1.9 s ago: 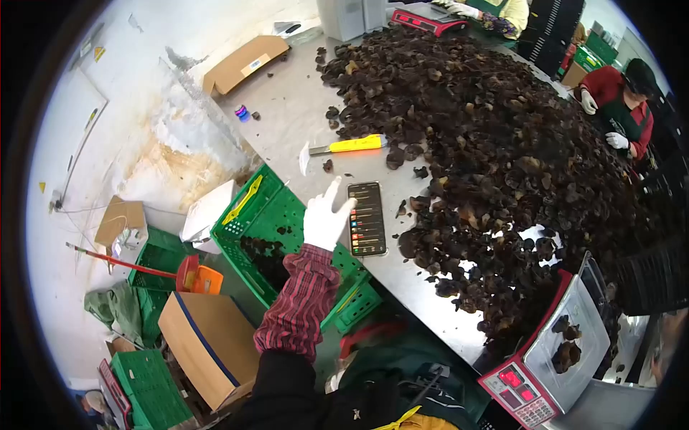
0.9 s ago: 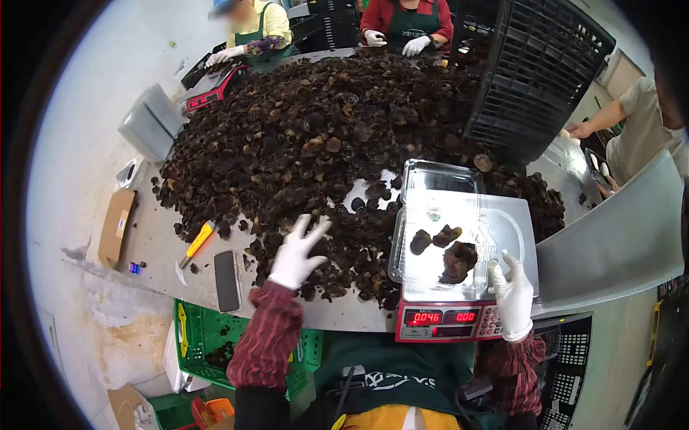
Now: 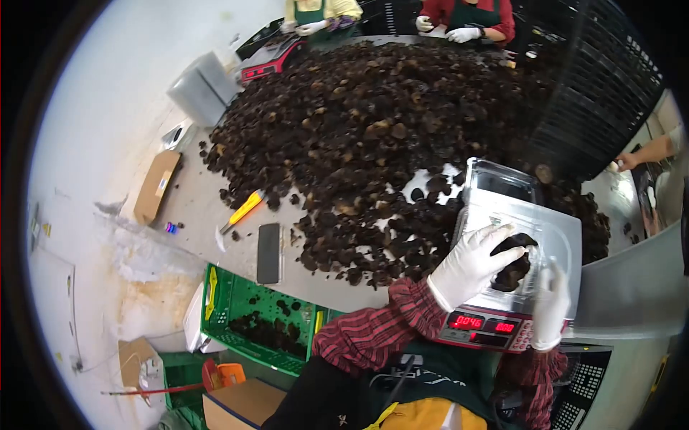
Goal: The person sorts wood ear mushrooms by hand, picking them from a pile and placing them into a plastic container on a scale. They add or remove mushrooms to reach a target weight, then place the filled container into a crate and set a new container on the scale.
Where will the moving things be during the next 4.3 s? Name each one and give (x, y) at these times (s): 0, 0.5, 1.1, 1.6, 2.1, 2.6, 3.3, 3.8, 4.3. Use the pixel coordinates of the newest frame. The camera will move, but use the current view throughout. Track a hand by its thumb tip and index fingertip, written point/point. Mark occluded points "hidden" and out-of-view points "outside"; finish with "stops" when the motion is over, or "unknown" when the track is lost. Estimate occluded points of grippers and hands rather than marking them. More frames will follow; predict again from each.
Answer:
handful of dark wood ear mushrooms: hidden hidden (377, 233) (492, 246) (496, 256) hidden hidden hidden hidden
left hand: (499, 265)/(519, 251) (358, 278)/(359, 268) (371, 241)/(380, 232) (475, 248)/(486, 236) (364, 181)/(350, 160) (425, 271)/(429, 251) (326, 237)/(326, 234) (379, 226)/(379, 215) (510, 273)/(530, 241)
right hand: (546, 272)/(553, 261) (404, 328)/(411, 299) (378, 278)/(379, 261) (502, 267)/(513, 241) (558, 271)/(559, 258) (561, 275)/(560, 264) (561, 282)/(561, 271) (546, 275)/(555, 265) (537, 269)/(542, 262)

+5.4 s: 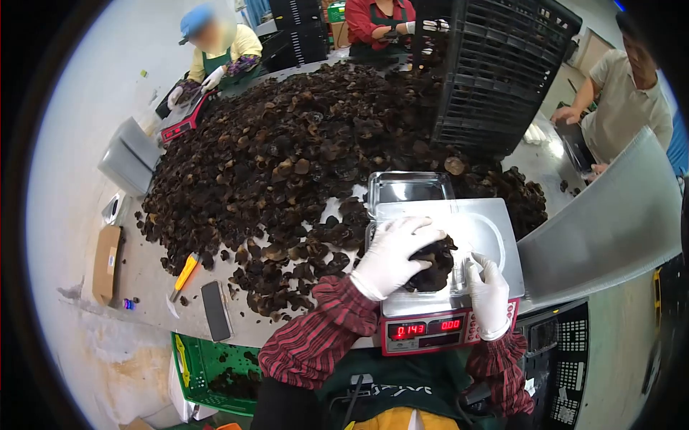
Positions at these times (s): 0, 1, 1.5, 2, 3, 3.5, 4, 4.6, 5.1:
clear plastic clamshell container (first): (415, 247) (414, 246) (413, 245) (411, 246) (539, 351) (515, 374) (536, 364) stops
left hand: (427, 260)/(440, 233) (412, 266)/(422, 236) (369, 267)/(363, 235) (365, 185)/(364, 173) (376, 302)/(376, 272) (344, 298)/(349, 287) (338, 308)/(343, 299) (360, 284)/(361, 264) unknown
right hand: (469, 269)/(476, 256) (462, 258)/(464, 248) (481, 253)/(483, 242) (461, 272)/(456, 269) (570, 354)/(562, 346) (536, 370)/(533, 367) (533, 376)/(524, 386) unknown

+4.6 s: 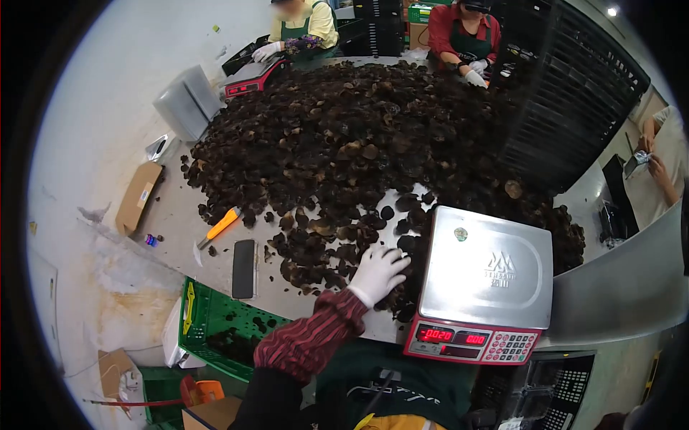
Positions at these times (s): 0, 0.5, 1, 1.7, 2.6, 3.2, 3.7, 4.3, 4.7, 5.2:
clear plastic clamshell container (second): hidden hidden hidden (487, 255) (486, 266) (483, 263) (479, 264) (472, 266) stops
small clump of wood ear mushrooms: hidden hidden (385, 263) (493, 277) (481, 278) (481, 278) (481, 278) hidden hidden hidden
bunch of dark wood ear mushrooms: hidden hidden hidden hidden hidden hidden hidden hidden (372, 224) (481, 230)

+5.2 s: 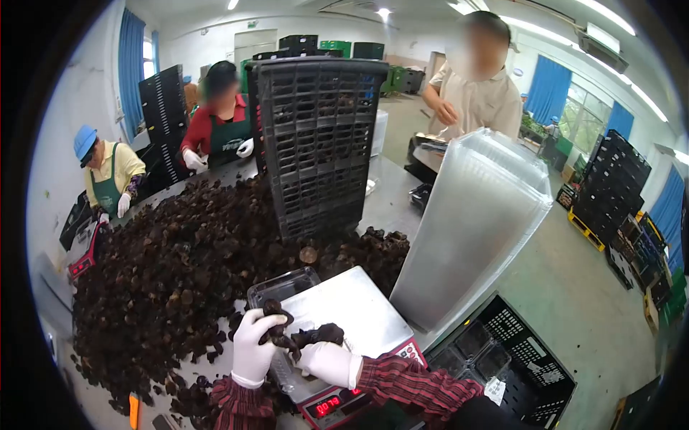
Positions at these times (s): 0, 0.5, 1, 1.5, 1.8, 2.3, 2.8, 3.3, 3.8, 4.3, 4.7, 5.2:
bunch of dark wood ear mushrooms: (276, 322) (300, 329) hidden hidden hidden hidden hidden hidden hidden hidden hidden hidden
left hand: (276, 339)/(281, 321) (301, 352)/(306, 328) (319, 348)/(313, 325) (326, 355)/(322, 353) (294, 351)/(293, 343) (235, 392)/(235, 383) (317, 352)/(318, 339) (258, 349)/(255, 327) (237, 347)/(239, 340) (332, 367)/(320, 358) (331, 367)/(317, 357) (274, 361)/(272, 349)
right hand: (305, 370)/(303, 365) (340, 319)/(336, 322) (331, 324)/(331, 327) (350, 367)/(352, 355) (322, 356)/(337, 351) (348, 315)/(352, 320) (344, 341)/(351, 330) (358, 335)/(360, 334) (362, 332)/(362, 332) (339, 343)/(339, 331) (359, 335)/(359, 324) (350, 339)/(354, 333)

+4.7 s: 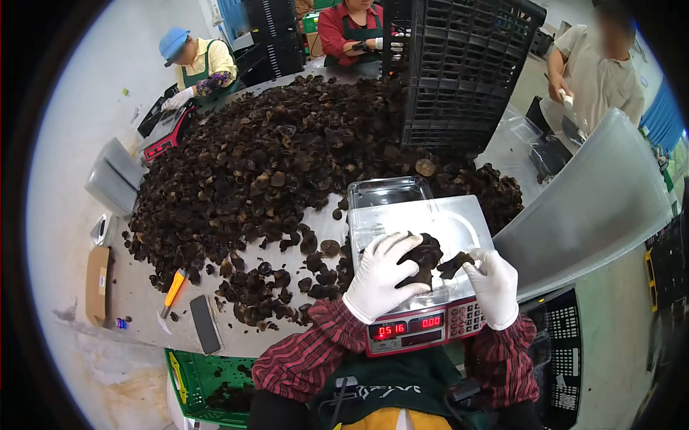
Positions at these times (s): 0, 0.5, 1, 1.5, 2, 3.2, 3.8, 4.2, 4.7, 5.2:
clear plastic clamshell container (second): (398, 249) (398, 250) (399, 253) (399, 252) (403, 253) (402, 267) (435, 280) (538, 388) (538, 354) hidden
left hand: (422, 291)/(414, 275) (365, 265)/(369, 251) (305, 259)/(306, 250) (418, 276)/(416, 257) (400, 237)/(404, 224) (357, 297)/(352, 277) (387, 307)/(379, 290) (370, 322)/(369, 314) (328, 297)/(333, 289) (329, 243)/(332, 231)
right hand: (464, 266)/(470, 254) (448, 267)/(453, 263) (473, 261)/(470, 251) (465, 268)/(465, 261) (458, 274)/(466, 268) (451, 286)/(443, 288) (474, 317)/(477, 313) (562, 390)/(559, 392) (566, 331)/(561, 333) (663, 184)/(664, 187)

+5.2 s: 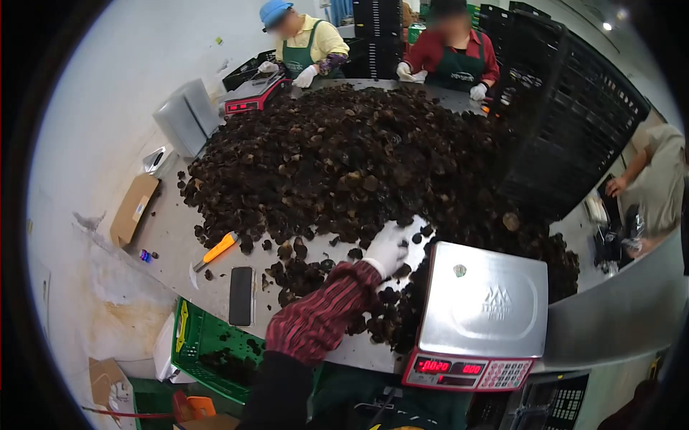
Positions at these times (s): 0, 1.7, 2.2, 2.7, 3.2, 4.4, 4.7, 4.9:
clear plastic clamshell container (third): hidden hidden hidden (580, 255) (474, 296) (484, 296) stops
left hand: (401, 264)/(407, 252) (262, 324)/(273, 326) unknown

